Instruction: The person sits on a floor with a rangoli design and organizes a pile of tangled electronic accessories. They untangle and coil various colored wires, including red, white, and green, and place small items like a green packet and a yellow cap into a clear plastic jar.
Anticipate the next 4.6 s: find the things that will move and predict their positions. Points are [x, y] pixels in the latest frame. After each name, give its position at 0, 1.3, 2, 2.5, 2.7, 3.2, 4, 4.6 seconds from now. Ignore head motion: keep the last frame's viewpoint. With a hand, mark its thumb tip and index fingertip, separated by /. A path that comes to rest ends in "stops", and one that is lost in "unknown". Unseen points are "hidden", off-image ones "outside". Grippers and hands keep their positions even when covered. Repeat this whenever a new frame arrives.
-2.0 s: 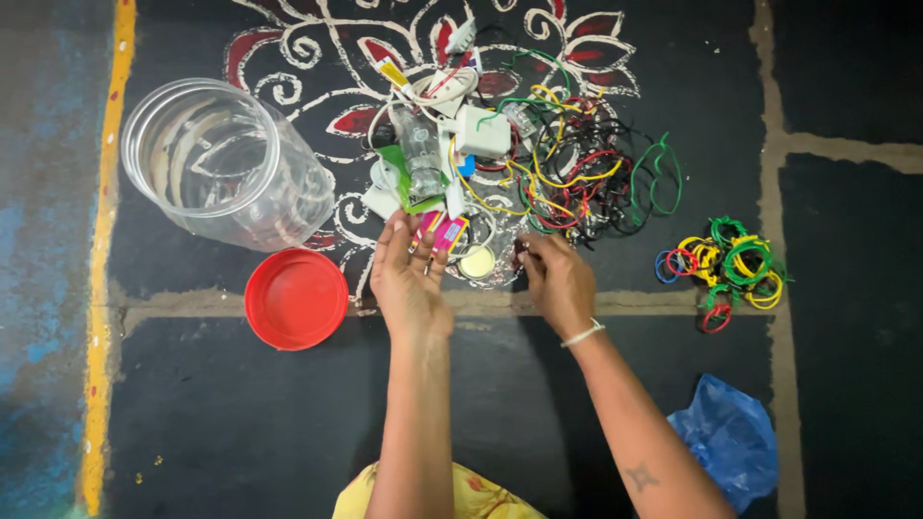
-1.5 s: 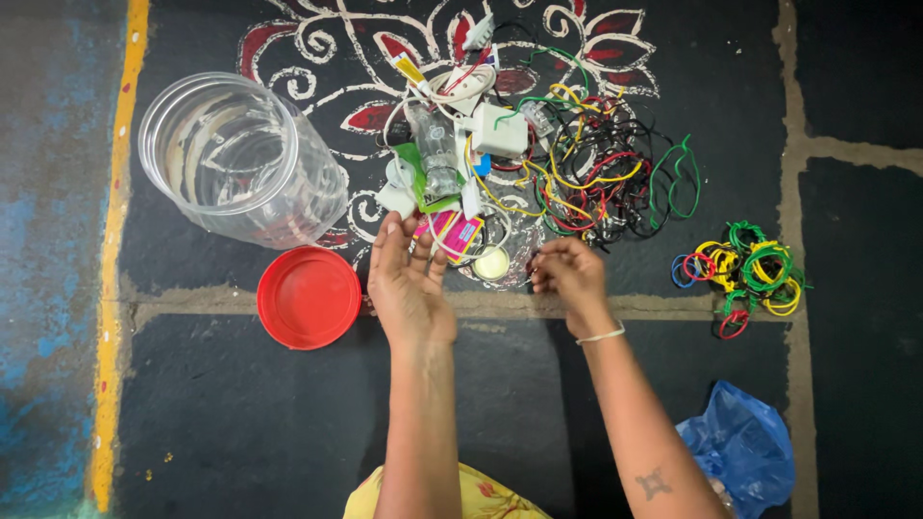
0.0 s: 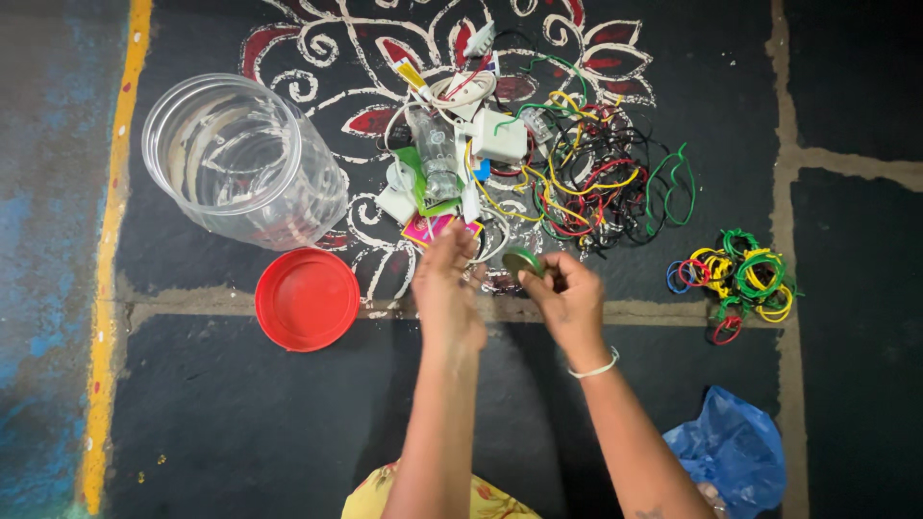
round yellow and green cap: [522, 261] [422, 265] [438, 272] [430, 209] [246, 162] hidden hidden hidden
left hand: [446, 231]/[456, 226] [345, 233]/[398, 214] [391, 226]/[435, 210] [311, 254]/[306, 235] [243, 287]/[258, 270] [218, 294]/[253, 253] [384, 247]/[369, 241] [379, 242]/[366, 234]
right hand: [521, 273]/[531, 270] [467, 276]/[480, 271] [497, 272]/[497, 274] [446, 209]/[452, 224] [281, 183]/[277, 152] [245, 219]/[256, 220] [464, 224]/[457, 220] [479, 246]/[459, 228]

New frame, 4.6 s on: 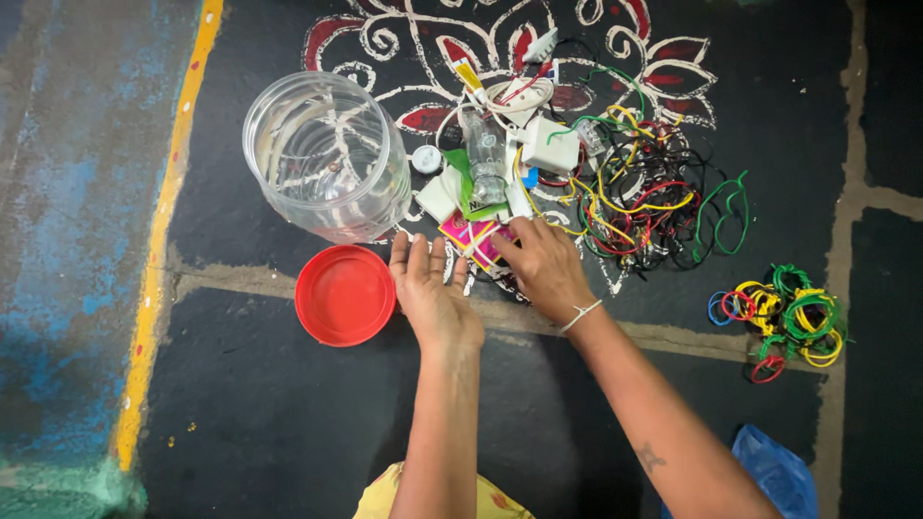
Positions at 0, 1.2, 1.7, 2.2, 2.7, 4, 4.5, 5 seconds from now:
pink packet: [475, 238] [517, 233] [321, 166] [295, 132] [369, 205] stops
white USB cable: [493, 293] [493, 293] [493, 293] [493, 293] [493, 293] [620, 335] [668, 422] [717, 382]
left hand: [416, 242]/[403, 233] [516, 244]/[506, 231] [410, 246]/[393, 229] [399, 250]/[385, 234] [404, 247]/[391, 229] [622, 349]/[621, 388] [375, 312]/[398, 328] [612, 371]/[616, 407]
right hand: [513, 254]/[495, 235] [540, 228]/[531, 205] [351, 163]/[317, 156] [321, 128]/[312, 120] [396, 147]/[391, 140] [639, 370]/[629, 354] [595, 339]/[605, 346] [753, 320]/[744, 315]

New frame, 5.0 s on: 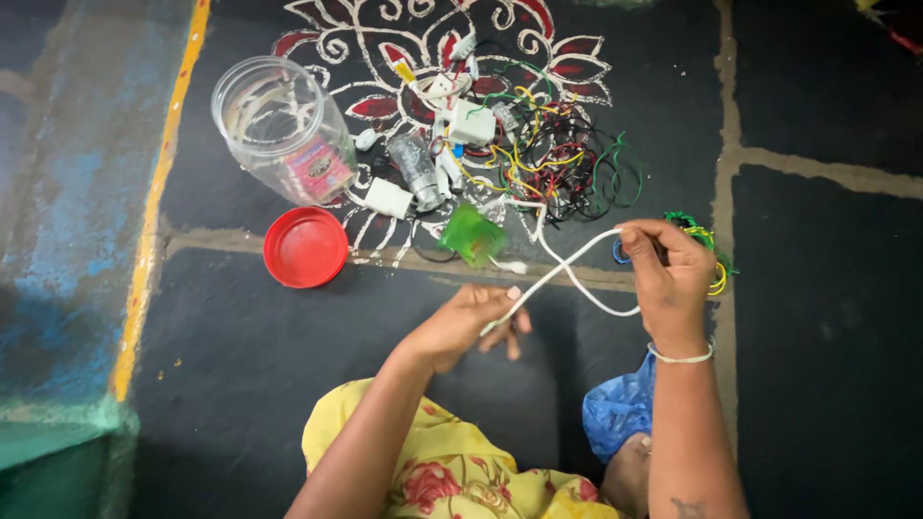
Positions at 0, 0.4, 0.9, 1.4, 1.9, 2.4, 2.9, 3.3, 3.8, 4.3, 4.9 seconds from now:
white USB cable: [565, 264] [502, 258] [582, 262] [475, 225] [592, 255] [487, 234] [534, 262] [565, 308] [568, 285] [560, 270] [564, 263]
left hand: [515, 294]/[521, 328] [401, 195]/[428, 185] [554, 277]/[559, 290] [432, 195]/[451, 200] [562, 279]/[572, 314] [460, 192]/[495, 201] [549, 285]/[544, 293] [577, 302]/[561, 333] [555, 270]/[539, 298] [540, 247]/[527, 281] [552, 252]/[541, 285]
right hand: [623, 236]/[621, 236] [524, 298]/[520, 302] [629, 250]/[629, 247] [517, 300]/[520, 302] [631, 237]/[632, 240] [524, 290]/[523, 293] [559, 312]/[559, 306] [589, 321]/[590, 313] [596, 283]/[586, 269] [577, 272]/[571, 263] [562, 283]/[562, 273]

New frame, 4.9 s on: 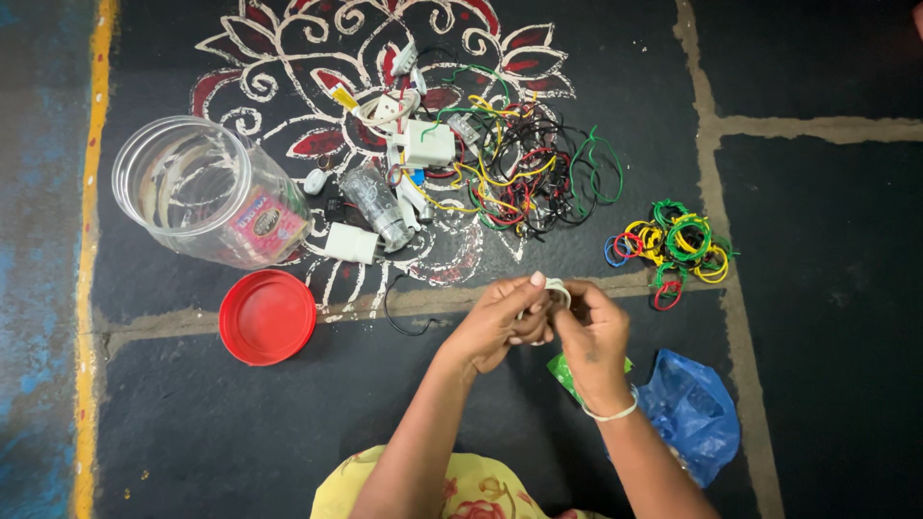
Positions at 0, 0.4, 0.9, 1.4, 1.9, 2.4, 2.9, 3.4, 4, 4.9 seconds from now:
white USB cable: [554, 293] [548, 299] [552, 297] [558, 299] [550, 293] [529, 293] [533, 288] [540, 288] [545, 290] [572, 295]
left hand: [537, 274]/[531, 311] [551, 275]/[534, 284] [554, 269]/[534, 285] [558, 280]/[531, 295] [538, 271]/[539, 293] [500, 252]/[518, 282] [528, 262]/[528, 291] [555, 282]/[543, 292] [528, 261]/[517, 281] [536, 286]/[560, 303]
right hand: [552, 301]/[550, 289] [562, 299]/[570, 287] [568, 289]/[588, 281] [576, 292]/[597, 283] [558, 292]/[574, 267] [545, 307]/[551, 293] [555, 283]/[556, 281] [548, 288]/[535, 283] [573, 281]/[553, 290] [608, 272]/[578, 287]

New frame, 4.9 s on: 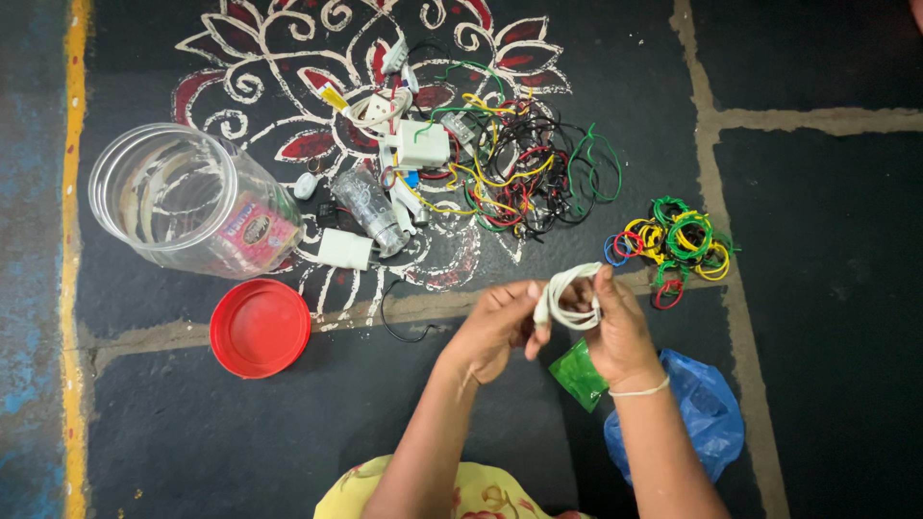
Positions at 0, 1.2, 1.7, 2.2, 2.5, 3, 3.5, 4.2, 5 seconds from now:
white USB cable: [573, 296] [533, 294] [569, 289] [549, 286] [555, 284] [660, 258] [685, 275] stops
green packet: [580, 373] [580, 373] [580, 373] [580, 373] [580, 373] [580, 373] [580, 373] [579, 289] [534, 285]
left hand: [535, 288]/[560, 305] [521, 286]/[524, 258] [551, 295]/[539, 285] [530, 279]/[516, 277] [534, 274]/[528, 276] [525, 276]/[517, 273] [530, 291]/[517, 280] [550, 306]/[526, 269] [512, 296]/[531, 283]
right hand: [609, 272]/[578, 287] [556, 293]/[540, 290] [582, 281]/[584, 266] [543, 307]/[563, 266] [571, 304]/[577, 271] [675, 276]/[686, 254] [711, 271]/[723, 261] [603, 299]/[610, 302] [583, 288]/[569, 273]

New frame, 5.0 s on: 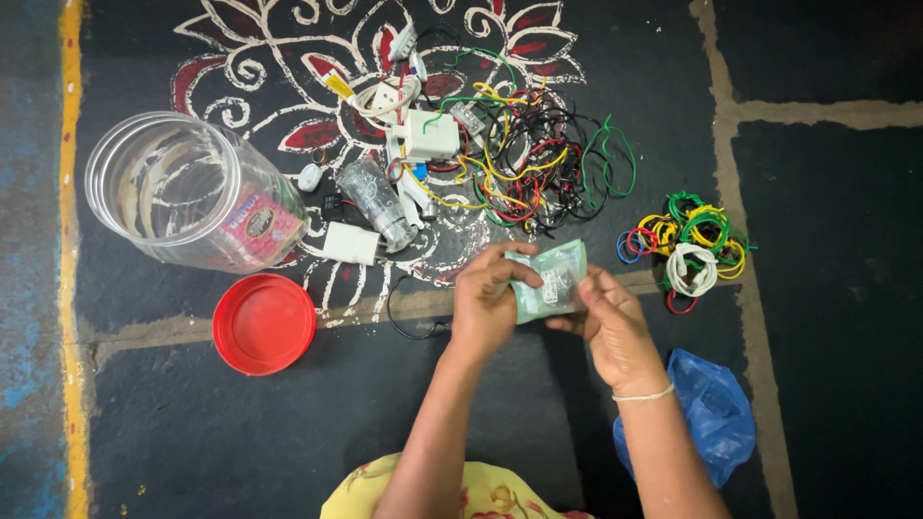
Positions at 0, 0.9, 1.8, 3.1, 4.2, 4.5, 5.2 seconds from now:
green packet: [548, 281] [550, 280] [545, 252] [240, 212] stops
short black wire: [410, 310] [410, 310] [410, 310] hidden [498, 281] [549, 282] [567, 261]
left hand: [517, 291]/[536, 277] [521, 259]/[525, 267] [528, 271]/[527, 269] [420, 239]/[421, 229] [505, 281]/[518, 302] [540, 279]/[549, 286] [543, 258]/[562, 274]
right hand: [588, 282]/[574, 266] [581, 284]/[585, 278] [566, 265]/[572, 251] [167, 186]/[139, 128] [532, 320]/[520, 309] [543, 314]/[543, 309] [578, 291]/[582, 282]

